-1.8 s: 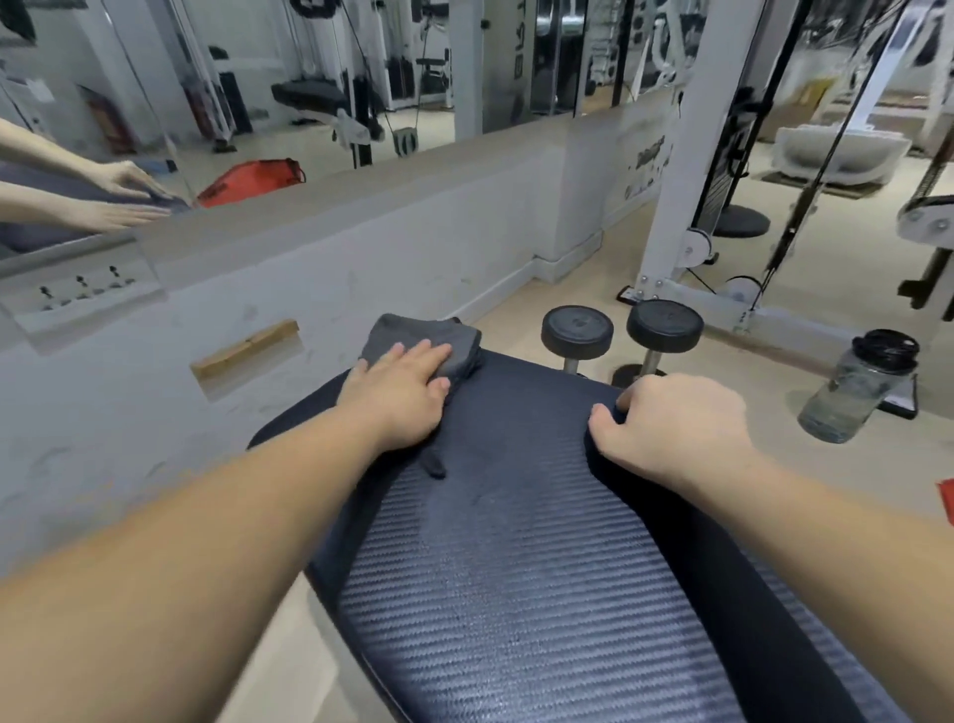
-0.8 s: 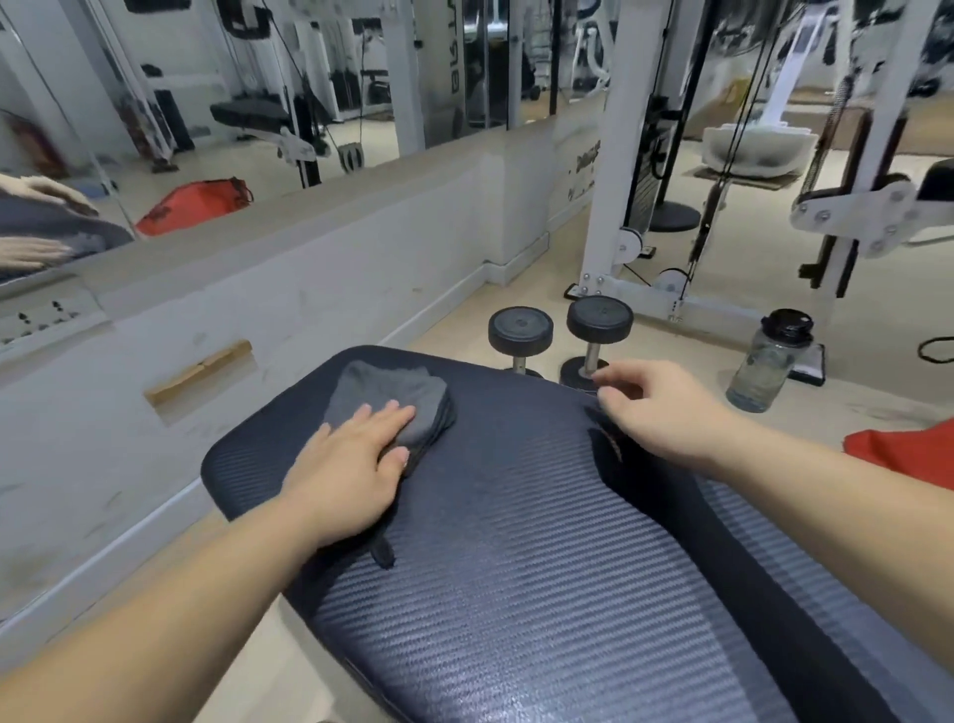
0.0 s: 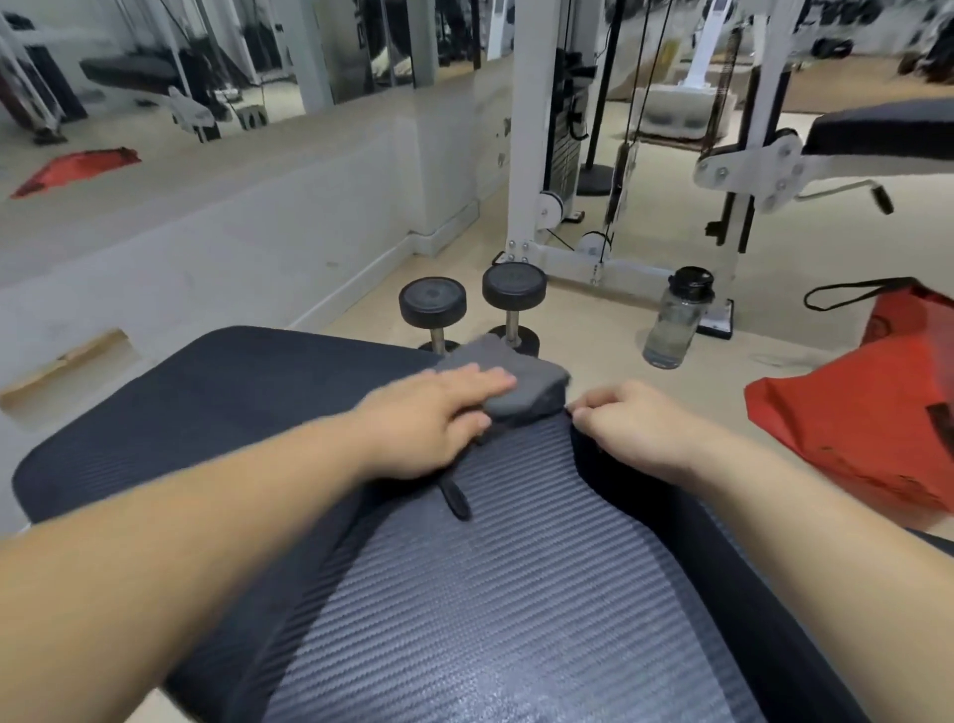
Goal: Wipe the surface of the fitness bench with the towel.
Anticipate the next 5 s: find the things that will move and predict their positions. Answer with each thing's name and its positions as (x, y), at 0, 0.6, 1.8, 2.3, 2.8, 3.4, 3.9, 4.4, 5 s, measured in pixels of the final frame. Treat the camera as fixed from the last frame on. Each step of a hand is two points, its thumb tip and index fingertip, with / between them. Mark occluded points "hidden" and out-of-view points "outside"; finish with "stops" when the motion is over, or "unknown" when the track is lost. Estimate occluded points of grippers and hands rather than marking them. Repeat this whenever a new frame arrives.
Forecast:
gray towel: (501, 385) (365, 417) (418, 556) (481, 713) (597, 488) (699, 573) outside outside outside
left hand: (481, 412)/(509, 368) (377, 462)/(392, 409) (416, 636)/(436, 551) (408, 649)/(450, 603) (423, 583)/(470, 525) (534, 581)/(584, 529) (632, 699)/(674, 595) (678, 613)/(717, 554) (893, 645)/(944, 633)
right hand: (590, 421)/(581, 445) (543, 422)/(574, 428) (565, 589)/(600, 636) outside/(505, 633) (503, 570)/(544, 456) (673, 676)/(641, 566) outside/(876, 603) (899, 605)/(867, 521) outside

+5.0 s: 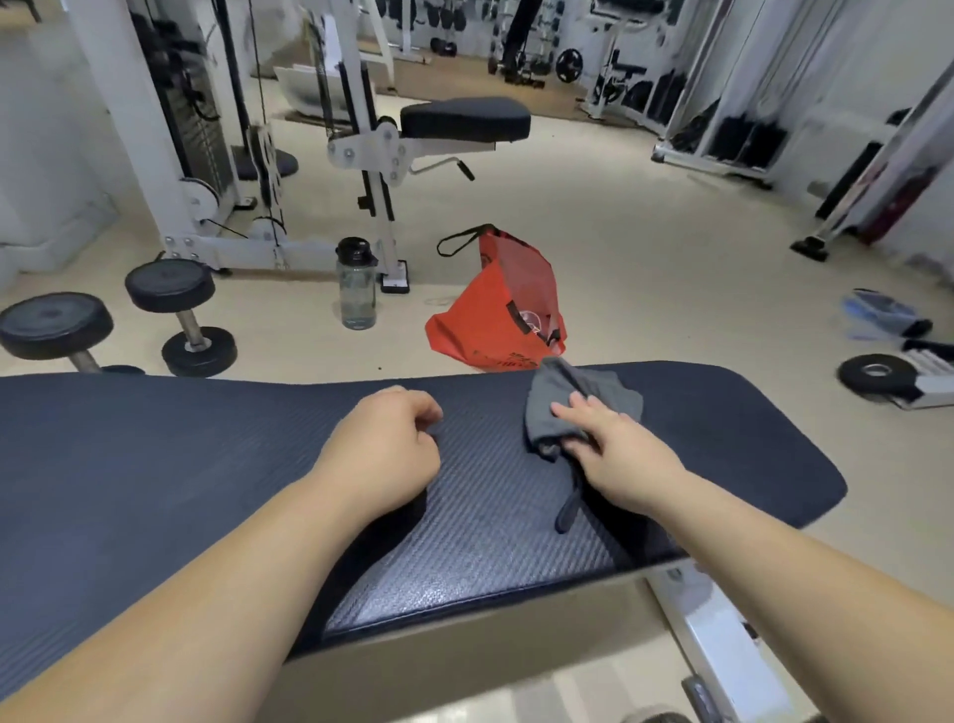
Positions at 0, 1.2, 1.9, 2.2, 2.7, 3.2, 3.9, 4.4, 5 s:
gray towel: (577, 402) (656, 445) (714, 439) (738, 391) (617, 360) (558, 377) (349, 396) (401, 375) (208, 366)
left hand: (413, 435)/(442, 418) (498, 459)/(519, 440) (658, 467)/(670, 449) (612, 440)/(630, 417) (506, 422)/(529, 401) (445, 410)/(459, 392) (314, 365)/(326, 321) (428, 377)/(395, 371) (212, 366)/(207, 373)
right hand: (567, 439)/(549, 400) (653, 487)/(623, 446) (701, 481)/(673, 441) (697, 411)/(706, 379) (578, 377)/(576, 352) (538, 414)/(523, 378) (337, 364)/(332, 347) (449, 329)/(422, 320) (254, 363)/(229, 368)

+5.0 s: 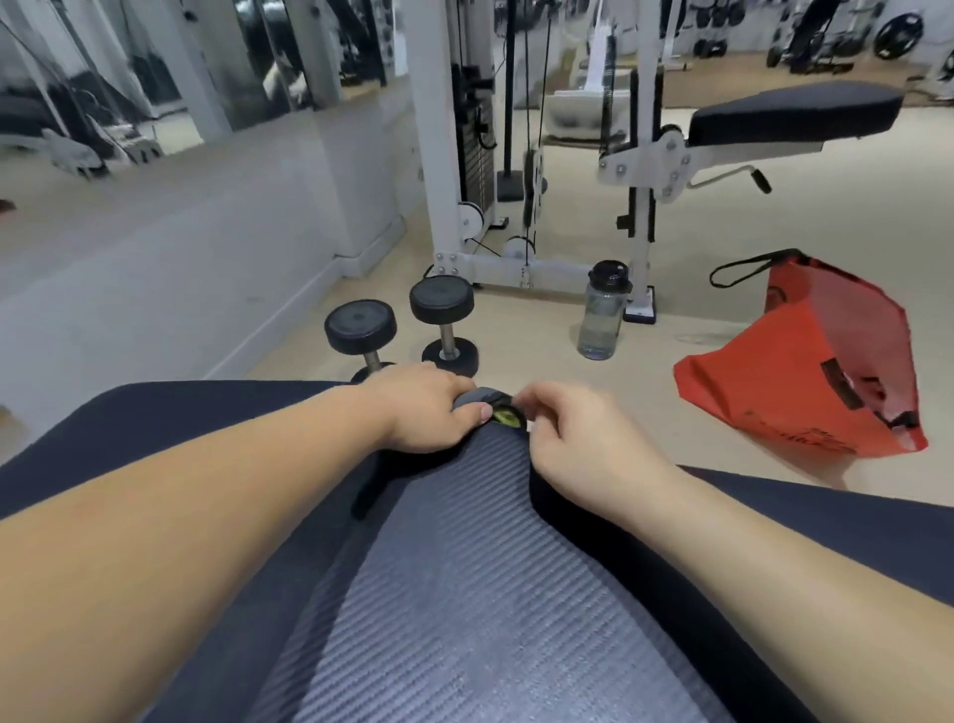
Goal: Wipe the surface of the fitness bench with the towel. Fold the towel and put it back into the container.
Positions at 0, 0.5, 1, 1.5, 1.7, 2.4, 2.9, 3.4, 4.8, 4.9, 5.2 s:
gray towel: (484, 402) (246, 367) (49, 420) outside outside outside outside outside outside outside outside
left hand: (491, 406)/(479, 407) (235, 364)/(242, 362) (30, 437)/(31, 428) outside outside outside outside unknown
right hand: (545, 420)/(512, 415) (276, 405)/(263, 399) (120, 453)/(126, 460) (93, 647)/(84, 650) outside outside unknown

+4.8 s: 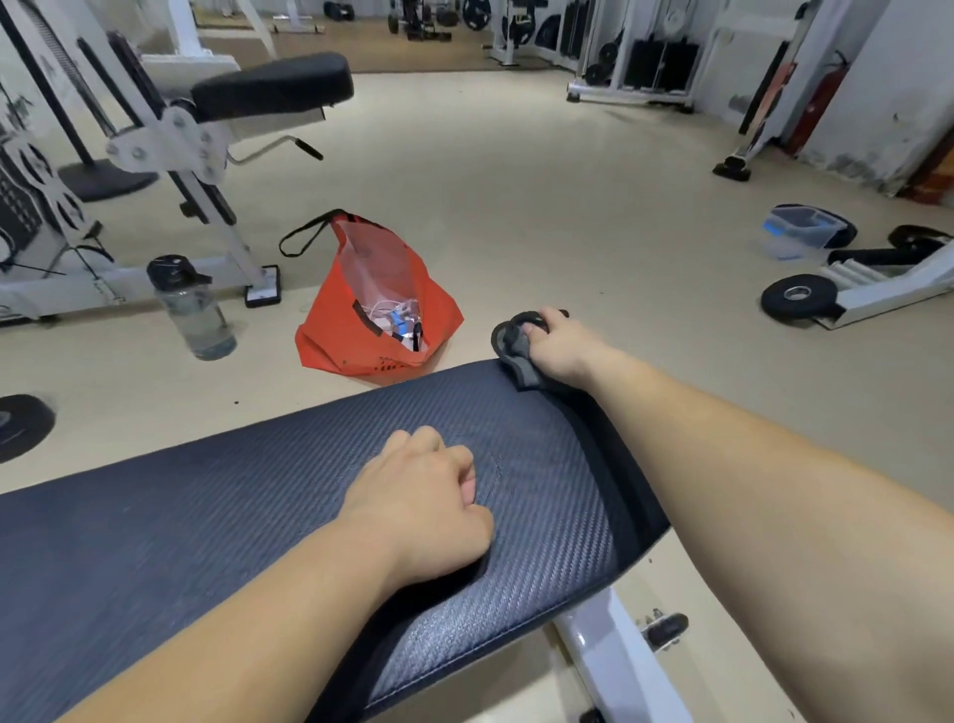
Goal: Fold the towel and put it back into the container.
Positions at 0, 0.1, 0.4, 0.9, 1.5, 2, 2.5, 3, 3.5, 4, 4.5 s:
gray towel: (525, 350) (553, 352) (627, 406) (275, 589) outside outside hidden hidden hidden hidden outside
left hand: (476, 506)/(464, 504) (466, 508)/(463, 506) (387, 554)/(414, 552) (61, 671)/(114, 647) outside outside unknown
right hand: (529, 324)/(535, 325) (564, 328)/(567, 331) (635, 380)/(631, 390) (241, 587)/(265, 558) (25, 449)/outside outside unknown

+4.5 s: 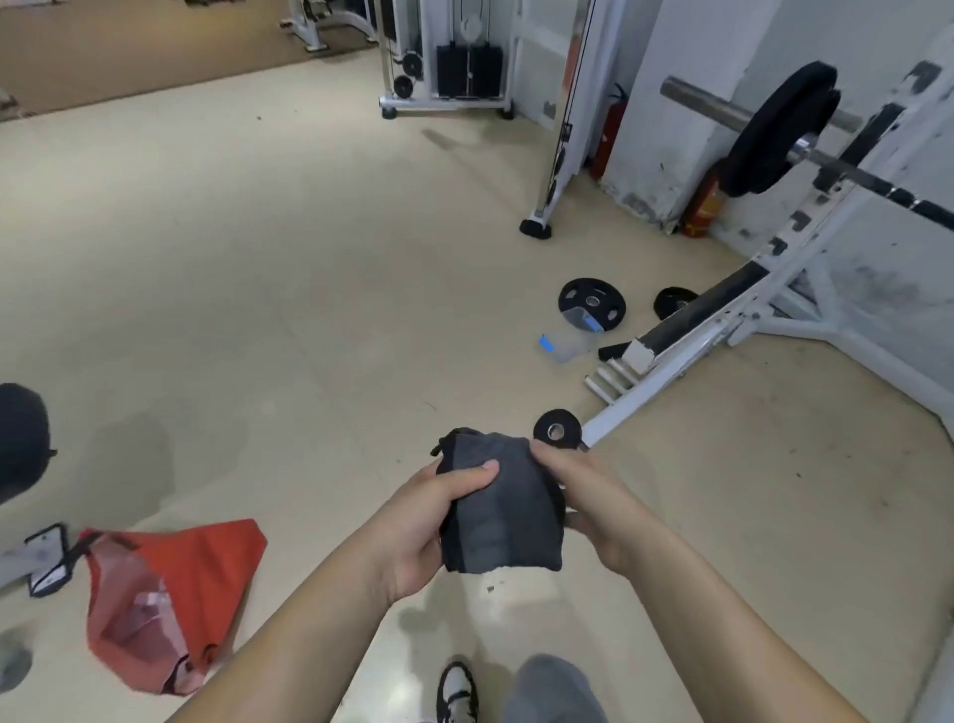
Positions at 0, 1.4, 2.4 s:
gray towel: (502, 502) (564, 208) (569, 319)
left hand: (495, 468)/(502, 460) (548, 198)/(557, 196) (568, 308)/(570, 304)
right hand: (529, 446)/(516, 449) (584, 211)/(585, 215) (586, 320)/(589, 323)

